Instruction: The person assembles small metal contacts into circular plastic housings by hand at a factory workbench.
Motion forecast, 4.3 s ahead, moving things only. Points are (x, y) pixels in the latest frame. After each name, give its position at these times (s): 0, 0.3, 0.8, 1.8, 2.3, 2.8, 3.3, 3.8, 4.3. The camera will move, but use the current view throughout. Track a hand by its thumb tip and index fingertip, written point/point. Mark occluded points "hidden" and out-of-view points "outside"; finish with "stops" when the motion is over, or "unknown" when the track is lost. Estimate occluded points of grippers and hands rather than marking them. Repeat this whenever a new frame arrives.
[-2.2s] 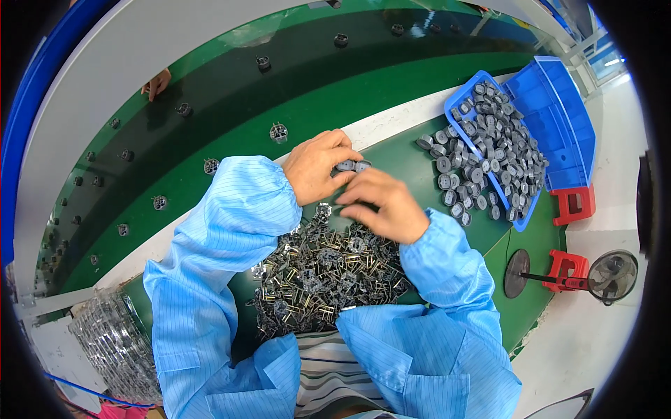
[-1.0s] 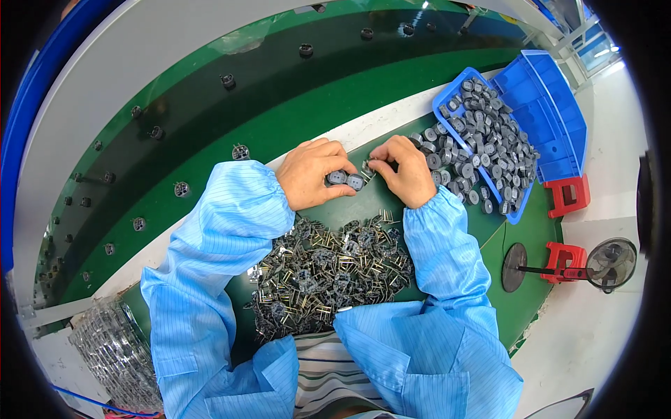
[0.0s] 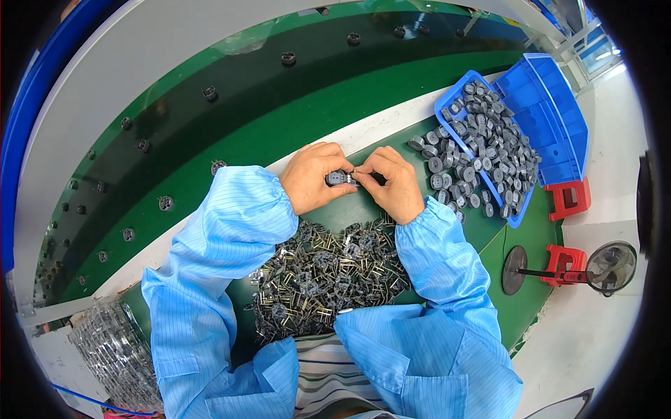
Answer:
grey round plastic housing: (348, 179) (350, 181) (291, 125) (254, 144) stops
grey round plastic housing: (334, 178) (332, 183) (322, 192) (343, 175) (348, 179) (347, 179) (313, 133) (280, 133) (280, 133)
pronged metal contact: (350, 177) (351, 178) (291, 122) (254, 141) stops
pronged metal contact: hidden hidden (374, 161) (364, 174) (347, 177) (348, 177) (313, 131) (280, 131) (280, 131)
left hand: (350, 191)/(349, 172) (352, 193)/(350, 173) (298, 136)/(291, 125) (345, 193)/(345, 159) (348, 191)/(344, 169) (348, 192)/(342, 172) (315, 145)/(310, 128) (351, 184)/(355, 160) (349, 185)/(354, 167)
right hand: (358, 176)/(366, 173) (360, 175)/(365, 170) (374, 171)/(373, 163) (369, 169)/(374, 164) (355, 173)/(360, 168) (352, 177)/(360, 172) (418, 148)/(422, 137) (391, 238)/(380, 210) (364, 198)/(363, 192)

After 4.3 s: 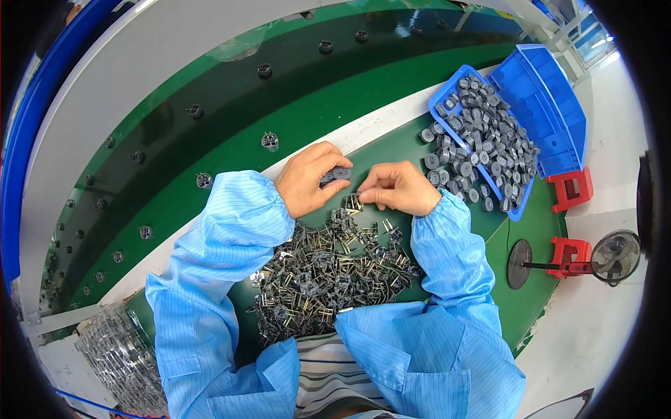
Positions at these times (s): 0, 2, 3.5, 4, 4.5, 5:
grey round plastic housing: (342, 172) (353, 177) (343, 166) (306, 155) (269, 145) (269, 145)
grey round plastic housing: (326, 178) hidden hidden (319, 181) (319, 181) (345, 184)
pronged metal contact: (354, 201) hidden (343, 164) (306, 153) (269, 143) (269, 143)
pronged metal contact: hidden hidden (381, 198) (369, 184) (365, 174) (346, 182)
left hand: (346, 186)/(350, 167) (346, 194)/(359, 159) (347, 175)/(342, 155) (313, 161)/(308, 134) (349, 193)/(351, 163) (348, 199)/(342, 177)
right hand: (362, 197)/(361, 192) (365, 211)/(357, 204) (380, 177)/(373, 166) (372, 183)/(375, 178) (370, 171)/(373, 168) (354, 179)/(359, 173)

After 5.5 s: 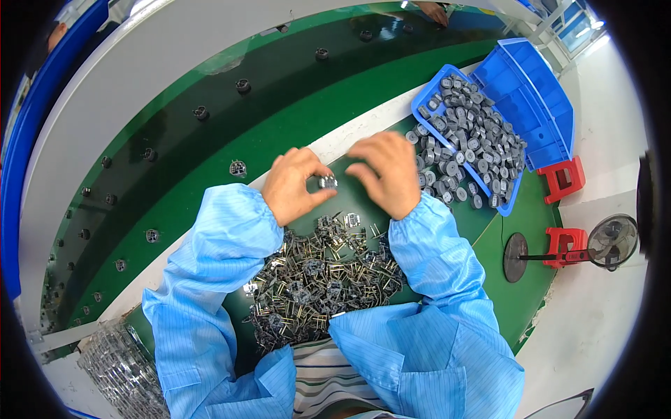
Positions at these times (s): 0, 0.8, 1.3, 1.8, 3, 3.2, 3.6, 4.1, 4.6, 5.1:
grey round plastic housing: (327, 182) (203, 185) stops
grey round plastic housing: hidden hidden hidden hidden (351, 189) (358, 175) (330, 170) (328, 176) (324, 174) (330, 179)
grey round plastic housing: hidden hidden (348, 178) (341, 180) (330, 190) (324, 203) (319, 211) stops
grey round plastic housing: hidden hidden (340, 190) (340, 190) (318, 195) (315, 205) (308, 226) stops
pronged metal contact: (327, 180) (203, 184) stops
pronged metal contact: hidden hidden hidden (356, 198) (361, 188) (367, 175) (342, 175) (352, 173) (350, 172) (333, 178)
left hand: (328, 192)/(323, 174) (331, 183)/(335, 144) (329, 190)/(336, 168) (328, 190)/(336, 170) (337, 202)/(339, 190) (342, 207)/(339, 199) (331, 179)/(331, 166) (330, 187)/(329, 166) (331, 188)/(338, 164) (333, 190)/(333, 168)
right hand: (358, 167)/(361, 153) (363, 171)/(355, 153) (375, 204)/(367, 190) (360, 207)/(358, 190) (367, 183)/(364, 178) (371, 173)/(366, 166) (347, 174)/(347, 169) (357, 171)/(359, 166) (356, 169)/(360, 164) (340, 173)/(344, 168)

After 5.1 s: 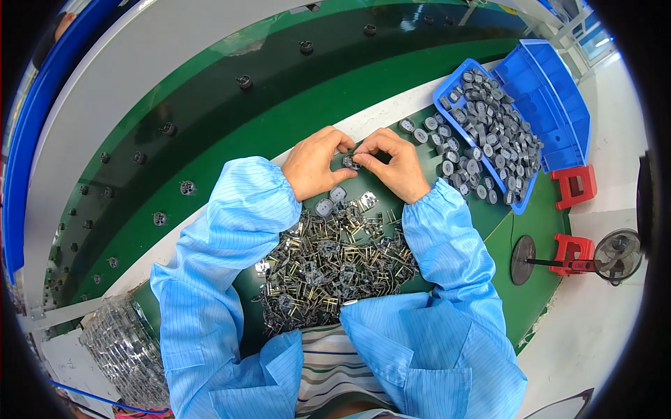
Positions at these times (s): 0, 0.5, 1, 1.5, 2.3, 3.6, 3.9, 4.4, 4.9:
grey round plastic housing: (349, 162) (345, 163) (291, 124) (161, 212) stops
grey round plastic housing: hidden hidden (317, 171) (344, 163) (346, 166) (278, 130) stops
grey round plastic housing: (338, 194) (338, 194) (338, 194) (338, 194) (338, 194) (338, 194) (340, 185) (354, 170) (353, 165)
grey round plastic housing: (324, 207) (324, 207) (324, 207) (324, 207) (324, 207) (324, 207) (324, 207) (337, 163) (339, 164)
pronged metal contact: (352, 161) (345, 162) (291, 122) (161, 211) stops
pronged metal contact: hidden hidden (356, 175) (370, 163) (345, 162) (278, 128) stops
pronged metal contact: hidden hidden hidden hidden hidden hidden (376, 166) (374, 172) (359, 164)
left hand: (351, 174)/(352, 152) (349, 172)/(346, 153) (294, 136)/(289, 116) (344, 182)/(348, 160) (351, 177)/(341, 158) (329, 191)/(355, 189) (327, 196)/(351, 190) (335, 182)/(341, 164) (350, 178)/(348, 158)
right hand: (359, 158)/(363, 153) (356, 160)/(361, 154) (365, 179)/(370, 178) (376, 163)/(372, 156) (353, 165)/(362, 160) (373, 154)/(380, 150) (373, 166)/(373, 159) (362, 177)/(365, 172) (362, 161)/(367, 157)

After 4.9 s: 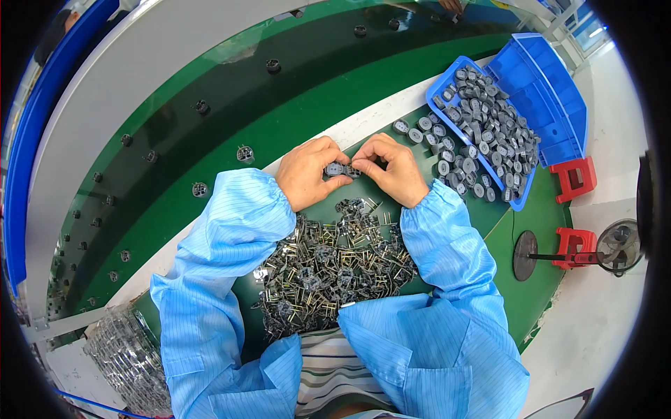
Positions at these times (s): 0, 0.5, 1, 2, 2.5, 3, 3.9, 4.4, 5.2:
grey round plastic housing: (347, 170) (347, 170) (348, 175) (196, 217) stops
grey round plastic housing: (333, 169) (330, 173) (331, 178) (338, 171) (342, 171) (344, 169) (301, 151) (271, 140) (271, 140)
grey round plastic housing: hidden hidden hidden hidden hidden hidden hidden (363, 160) (351, 167)
grey round plastic housing: hidden hidden hidden hidden hidden hidden (372, 137) (333, 159) (333, 166)
pronged metal contact: (351, 169) (346, 170) (343, 175) (196, 215) stops
pronged metal contact: hidden hidden (353, 203) (360, 164) (362, 164) (343, 167) (297, 148) (271, 138) (271, 138)
left hand: (346, 182)/(343, 162) (348, 182)/(348, 162) (350, 183)/(353, 164) (342, 197)/(349, 171) (349, 187)/(351, 156) (344, 179)/(339, 157) (314, 140)/(306, 112) (338, 176)/(336, 154) (345, 180)/(349, 156)
right hand: (357, 164)/(362, 160) (355, 166)/(362, 162) (360, 207)/(366, 197) (367, 161)/(372, 157) (367, 159)/(372, 155) (351, 166)/(354, 161) (375, 148)/(374, 131) (350, 171)/(348, 152) (365, 187)/(366, 183)

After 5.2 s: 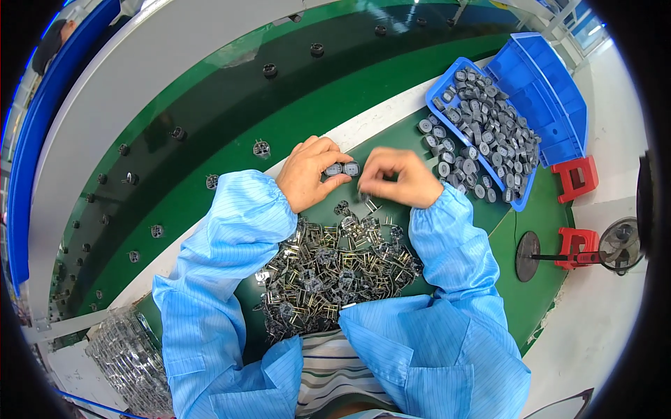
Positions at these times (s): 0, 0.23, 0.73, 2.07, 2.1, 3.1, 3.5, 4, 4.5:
grey round plastic housing: (351, 169) (349, 169) (349, 172) (311, 124) (271, 150) stops
grey round plastic housing: (333, 169) (333, 171) (334, 173) (320, 179) (320, 179) (334, 172) (336, 173) (332, 172) (338, 169)
pronged metal contact: (363, 195) (372, 161) (350, 171) (318, 120) (311, 133) stops
left hand: (346, 183)/(349, 159) (348, 184)/(350, 160) (348, 185)/(348, 163) (309, 127)/(302, 118) (308, 128)/(298, 124) (338, 187)/(345, 165) (340, 188)/(347, 166) (337, 185)/(340, 166) (342, 185)/(346, 158)
right hand: (366, 189)/(366, 185) (378, 157)/(379, 153) (357, 169)/(362, 164) (395, 145)/(398, 137) (394, 144)/(397, 136) (381, 144)/(387, 134) (389, 146)/(388, 138) (355, 231)/(353, 218) (361, 195)/(362, 193)

